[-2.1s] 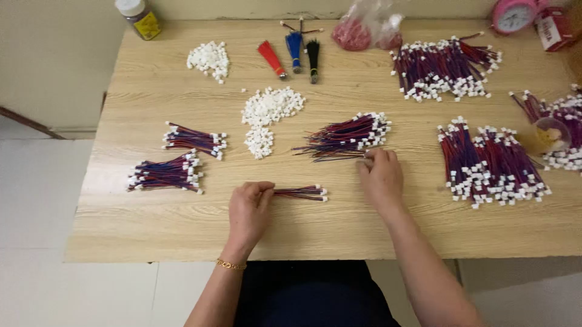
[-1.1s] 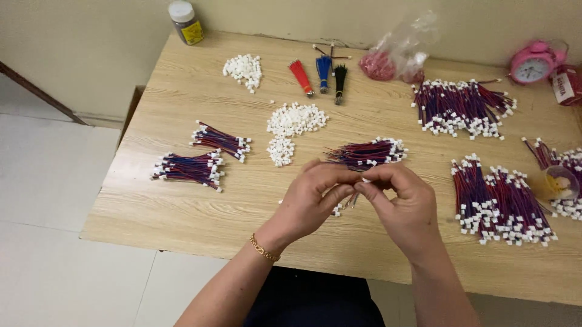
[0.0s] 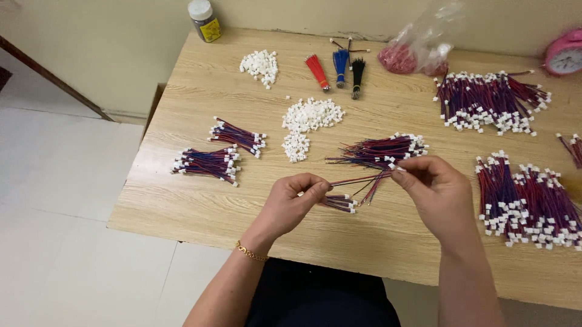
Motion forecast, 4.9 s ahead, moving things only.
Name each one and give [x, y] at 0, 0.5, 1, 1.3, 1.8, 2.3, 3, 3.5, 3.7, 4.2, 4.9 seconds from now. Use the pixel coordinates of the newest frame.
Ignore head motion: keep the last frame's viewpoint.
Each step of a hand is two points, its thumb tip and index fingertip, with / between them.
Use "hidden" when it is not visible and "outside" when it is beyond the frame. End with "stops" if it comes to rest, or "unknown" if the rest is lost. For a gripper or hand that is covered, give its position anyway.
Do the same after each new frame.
red, blue and black wire lead with white plug: [360, 180] [338, 192] [338, 187] [339, 189] [340, 187] [334, 186] [340, 187] [340, 183] [339, 183] [335, 193] [333, 196]
small white connector housing: hidden hidden hidden hidden hidden hidden hidden [291, 159] [304, 163] [319, 182] [323, 190]
left hand: [327, 186]/[328, 195] [334, 191]/[336, 196] [325, 188]/[327, 186] [330, 189]/[332, 187] [329, 186]/[331, 186] [324, 184]/[328, 185] [288, 170]/[284, 164] [297, 163]/[291, 161] [305, 168]/[303, 164] [316, 183]/[319, 176] [319, 192]/[322, 185]
right hand: [394, 175]/[400, 165] [342, 192]/[340, 195] [343, 188]/[341, 191] [342, 191]/[341, 194] [344, 184]/[343, 174] [338, 192]/[337, 193] [342, 193]/[343, 193] [344, 190]/[343, 192] [343, 189]/[344, 190] [337, 197]/[339, 202] [336, 201]/[337, 204]

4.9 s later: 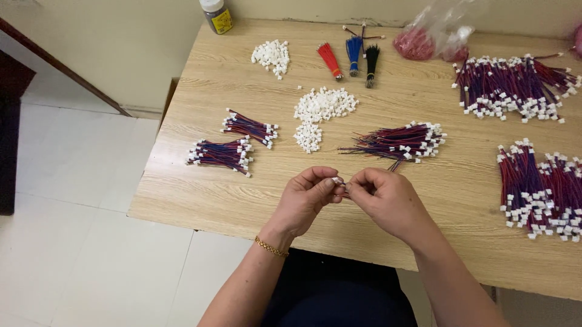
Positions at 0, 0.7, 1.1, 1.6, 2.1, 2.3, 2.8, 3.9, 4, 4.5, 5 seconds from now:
red, blue and black wire lead with white plug: hidden hidden hidden hidden hidden hidden [380, 175] [385, 163] [378, 166] [373, 161] [351, 173]
red, blue and black wire lead with white plug: hidden hidden hidden hidden hidden hidden [387, 180] [400, 187] [400, 190] [402, 179] hidden
small white connector housing: [336, 180] [342, 185] [345, 182] [339, 175] [341, 177] [342, 178] [316, 183] hidden hidden hidden hidden
left hand: [333, 181]/[336, 174] [336, 185]/[340, 179] [340, 183]/[344, 178] [337, 175]/[341, 170] [339, 177]/[342, 172] [340, 179]/[343, 173] [312, 182]/[314, 178] [381, 168]/[385, 153] [381, 174]/[385, 162] [339, 168]/[341, 168] [345, 176]/[344, 176]
right hand: [349, 190]/[351, 193] [352, 189]/[353, 193] [355, 189]/[354, 191] [351, 182]/[349, 183] [356, 180]/[359, 184] [354, 179]/[357, 185] [401, 167]/[399, 158] [397, 158]/[392, 153] [388, 162]/[381, 158] [408, 151]/[407, 153] [353, 169]/[354, 168]

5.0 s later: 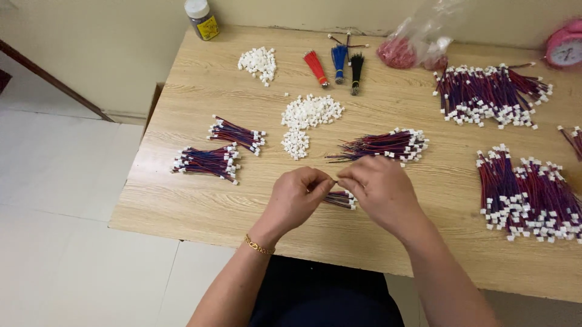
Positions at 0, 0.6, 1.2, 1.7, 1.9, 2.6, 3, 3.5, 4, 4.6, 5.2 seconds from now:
red, blue and black wire lead with white plug: [337, 181] [335, 177] [332, 175] [331, 175] [330, 175] [328, 179] [329, 178] [326, 178] [326, 179] [330, 181] [332, 179]
left hand: [331, 183]/[331, 183] [326, 178]/[326, 177] [322, 175]/[324, 177] [319, 175]/[323, 178] [319, 175]/[322, 177] [318, 178]/[320, 180] [318, 175]/[324, 178] [316, 173]/[321, 176] [316, 176]/[321, 177] [299, 163]/[292, 159] [301, 164]/[296, 158]
right hand: [339, 177]/[340, 176] [343, 180]/[342, 185] [339, 176]/[337, 176] [339, 175]/[336, 181] [336, 174]/[336, 179] [333, 180]/[333, 179] [334, 178]/[335, 180] [331, 178]/[331, 181] [329, 181]/[332, 184] stops

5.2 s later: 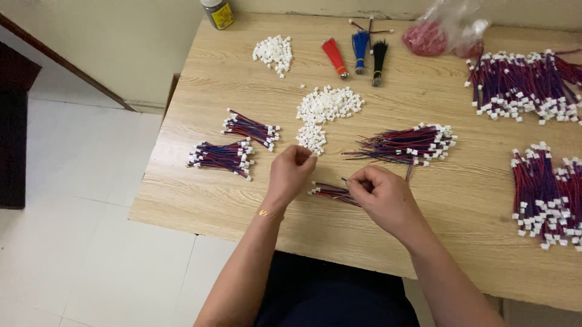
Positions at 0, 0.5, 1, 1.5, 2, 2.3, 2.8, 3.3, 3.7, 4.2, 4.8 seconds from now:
red, blue and black wire lead with white plug: [348, 181] [347, 193] [346, 194] [349, 194] [348, 193] [345, 187] [348, 187] [348, 187] [345, 186] [347, 189] hidden
red, blue and black wire lead with white plug: [409, 173] [407, 179] [406, 179] [409, 180] [409, 179] [409, 178] [409, 176] [410, 176] [410, 177] [395, 180] [380, 183]
small white connector housing: [314, 154] [332, 186] [335, 190] [338, 191] [341, 191] [338, 183] [337, 186] [337, 186] [336, 185] [323, 183] hidden
left hand: [315, 162]/[311, 155] [333, 191]/[331, 182] [332, 194]/[333, 186] [335, 195]/[337, 187] [338, 194]/[339, 186] [334, 186]/[337, 178] [334, 188]/[337, 180] [336, 188]/[338, 181] [334, 187]/[337, 181] [323, 185]/[324, 179] [352, 169]/[357, 161]
right hand: [349, 187]/[351, 188] [350, 195]/[352, 201] [348, 197]/[352, 200] [349, 199]/[354, 203] [347, 195]/[348, 200] [347, 199]/[343, 194] [352, 192]/[355, 197] [355, 191]/[358, 199] [349, 189]/[353, 195] [385, 177]/[390, 176] [385, 178]/[384, 175]

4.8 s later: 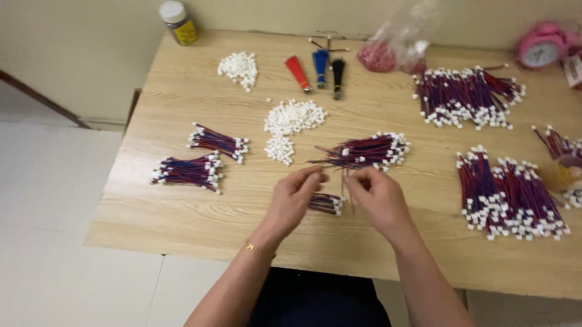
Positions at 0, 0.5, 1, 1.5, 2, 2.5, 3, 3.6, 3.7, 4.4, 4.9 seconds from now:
red, blue and black wire lead with white plug: [346, 188] [326, 185] [325, 190] [331, 178] [317, 191] [318, 188] [316, 187] [318, 185] [318, 183] [324, 182] [318, 187]
left hand: [318, 176]/[323, 168] [326, 184]/[328, 183] [325, 193]/[326, 191] [304, 188]/[306, 187] [309, 189]/[304, 173] [310, 187]/[310, 187] [303, 183]/[306, 184] [285, 175]/[283, 170] [291, 170]/[290, 163] [290, 157]/[289, 157] [297, 181]/[305, 178]
right hand: [349, 183]/[349, 181] [326, 192]/[329, 173] [325, 182]/[326, 183] [358, 166]/[369, 150] [322, 192]/[322, 195] [324, 190]/[325, 197] [320, 187]/[316, 183] [321, 190]/[321, 191] [322, 188]/[320, 190] [327, 186]/[326, 190] [323, 190]/[320, 192]

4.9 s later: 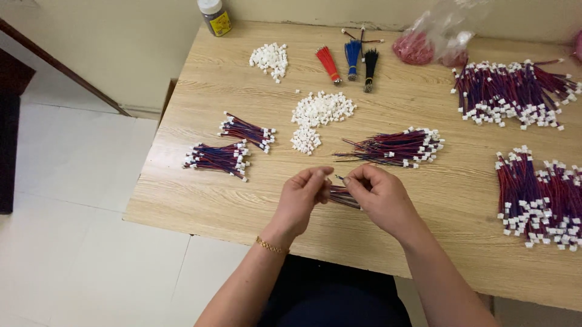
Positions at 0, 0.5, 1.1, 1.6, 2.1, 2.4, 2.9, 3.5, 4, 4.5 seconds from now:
small white connector housing: [326, 177] [335, 180] [338, 181] [336, 181] [328, 180] [332, 180] [336, 184] stops
left hand: [322, 172]/[331, 170] [332, 180]/[335, 179] [335, 182]/[338, 182] [332, 182]/[335, 182] [323, 176]/[329, 174] [326, 175]/[333, 174] [328, 177]/[334, 177] stops
right hand: [349, 182]/[346, 184] [347, 184]/[345, 184] [348, 190]/[348, 190] [347, 187]/[345, 186] [351, 188]/[350, 187] [348, 188]/[348, 192] stops

